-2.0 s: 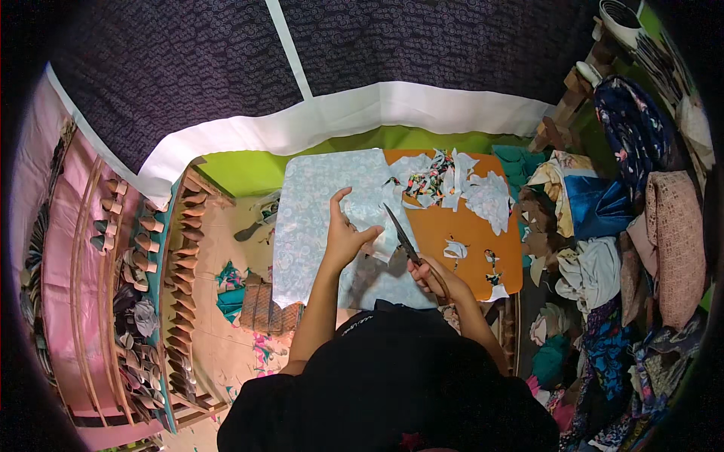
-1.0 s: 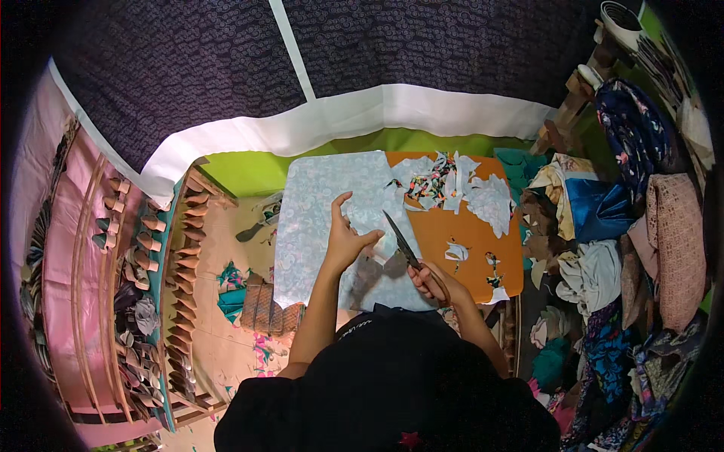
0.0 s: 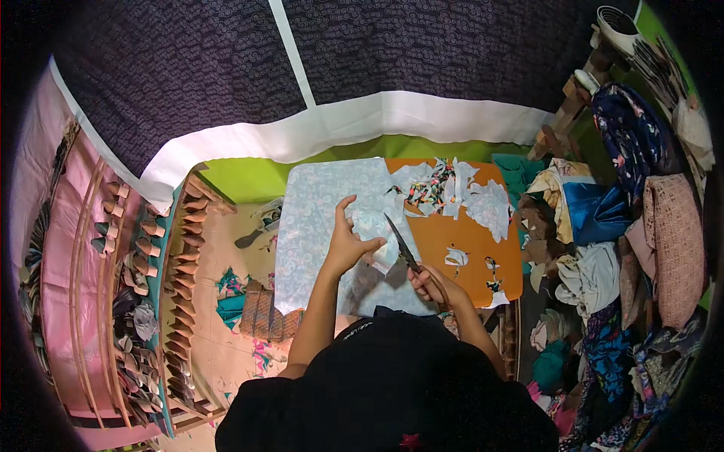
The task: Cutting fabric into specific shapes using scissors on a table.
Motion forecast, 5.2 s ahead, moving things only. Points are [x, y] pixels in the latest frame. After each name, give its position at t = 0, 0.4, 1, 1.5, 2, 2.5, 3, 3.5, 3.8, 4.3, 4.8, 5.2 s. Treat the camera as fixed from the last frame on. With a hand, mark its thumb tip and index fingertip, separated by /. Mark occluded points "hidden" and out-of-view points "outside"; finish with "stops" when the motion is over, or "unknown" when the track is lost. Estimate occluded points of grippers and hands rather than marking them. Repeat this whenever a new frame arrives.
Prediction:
left hand: [382, 241]/[354, 199] [381, 242]/[354, 199] [383, 244]/[359, 200] [385, 246]/[363, 201] [382, 246]/[362, 200] [384, 248]/[363, 200] [387, 252]/[367, 205] [389, 256]/[373, 206] [389, 255]/[374, 205] [388, 259]/[376, 207] [385, 244]/[358, 212] [381, 234]/[360, 213]

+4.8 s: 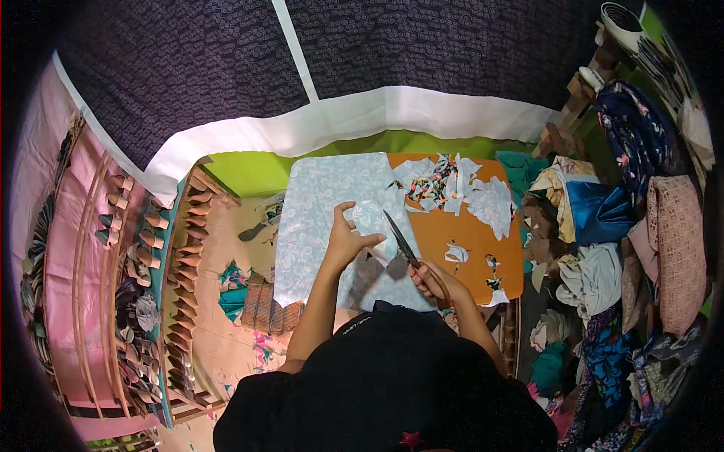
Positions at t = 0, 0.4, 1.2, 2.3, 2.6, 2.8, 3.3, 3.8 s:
left hand: [383, 238]/[357, 206] [379, 228]/[359, 207] [383, 231]/[359, 205] [385, 233]/[390, 226] [384, 235]/[385, 226] [386, 239]/[383, 228] [381, 246]/[378, 226] [378, 249]/[376, 225]
right hand: [420, 263]/[413, 277] [416, 261]/[402, 274] [412, 257]/[399, 271] [421, 261]/[392, 281] [415, 261]/[394, 277] [407, 263]/[395, 276] [406, 273]/[402, 277] [409, 267]/[398, 281]

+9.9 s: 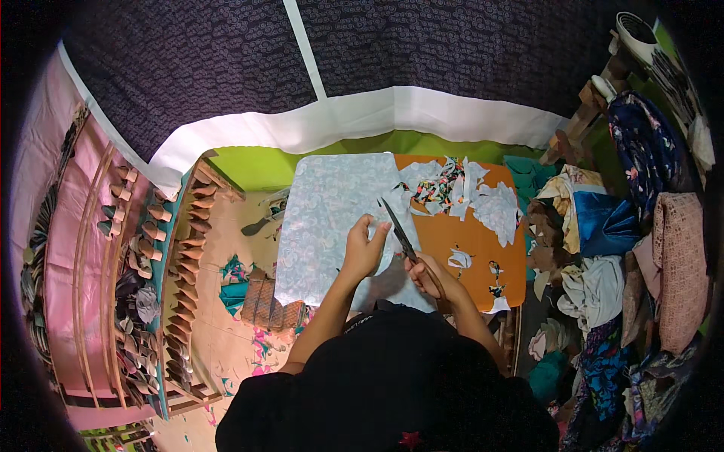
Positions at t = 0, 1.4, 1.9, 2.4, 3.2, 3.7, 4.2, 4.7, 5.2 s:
left hand: [387, 223]/[380, 231] [389, 223]/[388, 226] [392, 225]/[392, 231] [391, 225]/[389, 233] [388, 234]/[385, 239] [385, 237]/[385, 243] [392, 235]/[392, 212] [392, 236]/[398, 227] [388, 240]/[392, 235]
right hand: [413, 256]/[408, 271] [417, 256]/[408, 272] [412, 262]/[405, 273] [416, 256]/[404, 272] [414, 259]/[408, 278] [415, 263]/[407, 279] [430, 272]/[402, 288] [433, 277]/[400, 282] [436, 278]/[396, 287]

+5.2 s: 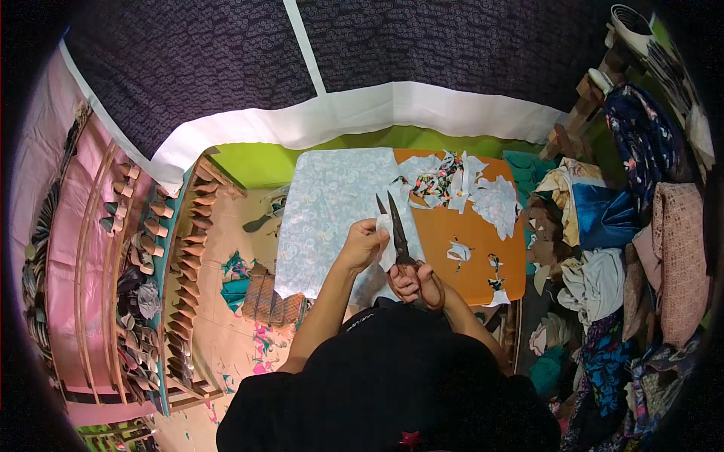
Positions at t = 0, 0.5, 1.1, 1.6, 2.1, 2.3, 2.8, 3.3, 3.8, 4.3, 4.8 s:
large metal scissors: [403, 251] [406, 251] [433, 236] [440, 216] [448, 198] [445, 206] [432, 247] [397, 260] [386, 246] [391, 242] [394, 259]
small pale fabric piece: [386, 240] [389, 240] [400, 240] [412, 248] [407, 247] [409, 240] [365, 215] [366, 216] [373, 218] [376, 221] [379, 222]
left hand: [385, 231]/[390, 226] [392, 236]/[392, 234] [397, 239]/[396, 233] [410, 244]/[408, 241] [394, 242]/[407, 266] [399, 235]/[412, 246] [376, 214]/[364, 218] [369, 217]/[363, 211] [372, 226]/[363, 218] [370, 236]/[366, 226] [377, 230]/[374, 215]
right hand: [433, 267]/[394, 277] [410, 269]/[404, 272] [433, 250]/[426, 258] [426, 244]/[436, 232] [420, 227]/[432, 222] [415, 231]/[427, 227] [422, 270]/[446, 249] [399, 279]/[397, 283] [385, 262]/[376, 267] [386, 258]/[390, 267] [393, 271]/[386, 278]

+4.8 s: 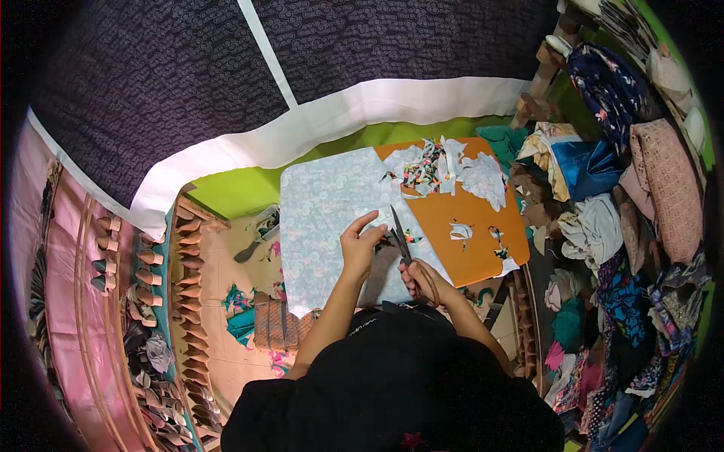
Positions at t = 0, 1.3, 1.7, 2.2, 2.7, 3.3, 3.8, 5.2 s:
large metal scissors: [405, 251] [414, 237] stops
left hand: [384, 226]/[377, 213] [398, 221]/[390, 209] [398, 221]/[386, 206] [397, 222]/[383, 203] [398, 223]/[383, 201] [398, 232]/[382, 203] [400, 234]/[381, 201] [396, 238]/[380, 200]
right hand: [408, 263]/[401, 271] [420, 254]/[416, 261] [422, 249]/[420, 263] [423, 246]/[418, 261] [426, 246]/[418, 260] [429, 242]/[424, 259] [426, 243]/[419, 263] [428, 247]/[427, 268]

